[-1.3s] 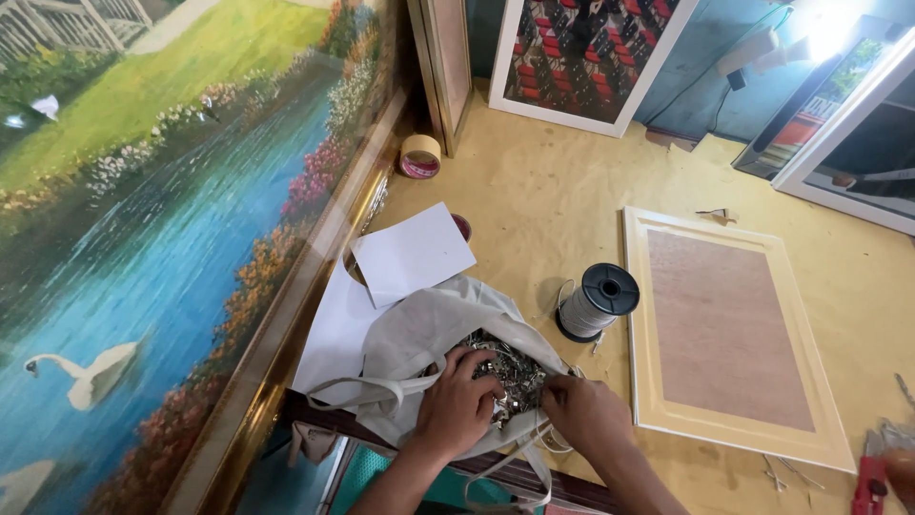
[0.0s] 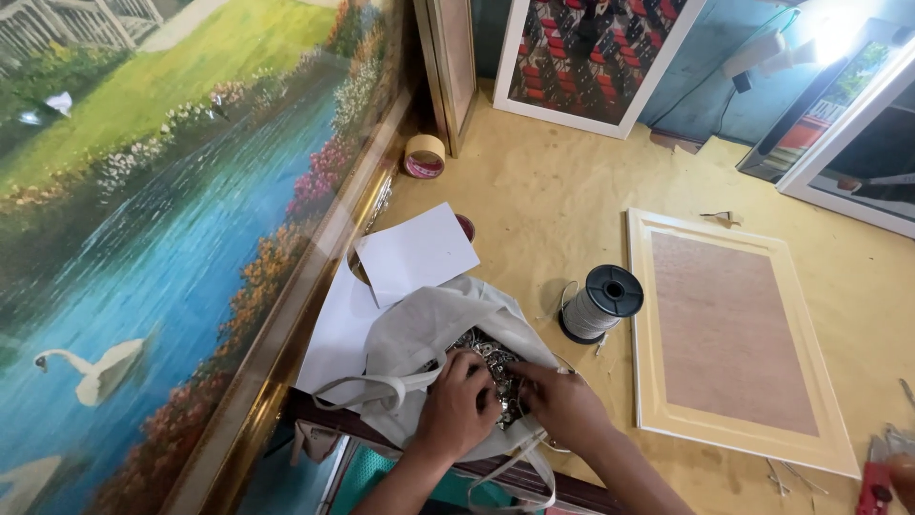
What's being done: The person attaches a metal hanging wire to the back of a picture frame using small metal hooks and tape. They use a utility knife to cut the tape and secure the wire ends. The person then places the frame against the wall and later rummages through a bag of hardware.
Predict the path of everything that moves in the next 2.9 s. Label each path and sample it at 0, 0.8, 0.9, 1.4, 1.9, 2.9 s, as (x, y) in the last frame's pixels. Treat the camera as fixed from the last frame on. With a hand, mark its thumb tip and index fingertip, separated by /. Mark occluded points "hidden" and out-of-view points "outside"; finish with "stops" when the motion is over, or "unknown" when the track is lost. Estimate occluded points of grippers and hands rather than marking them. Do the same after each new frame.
left hand: (488, 393)/(485, 393) (481, 385)/(490, 375) (484, 384)/(490, 372) (482, 380)/(492, 365) (501, 390)/(489, 375) (465, 387)/(484, 375)
right hand: (527, 390)/(511, 366) (534, 389)/(522, 381) (531, 385)/(517, 378) (523, 387)/(507, 360) (519, 380)/(503, 374) (505, 382)/(505, 391)

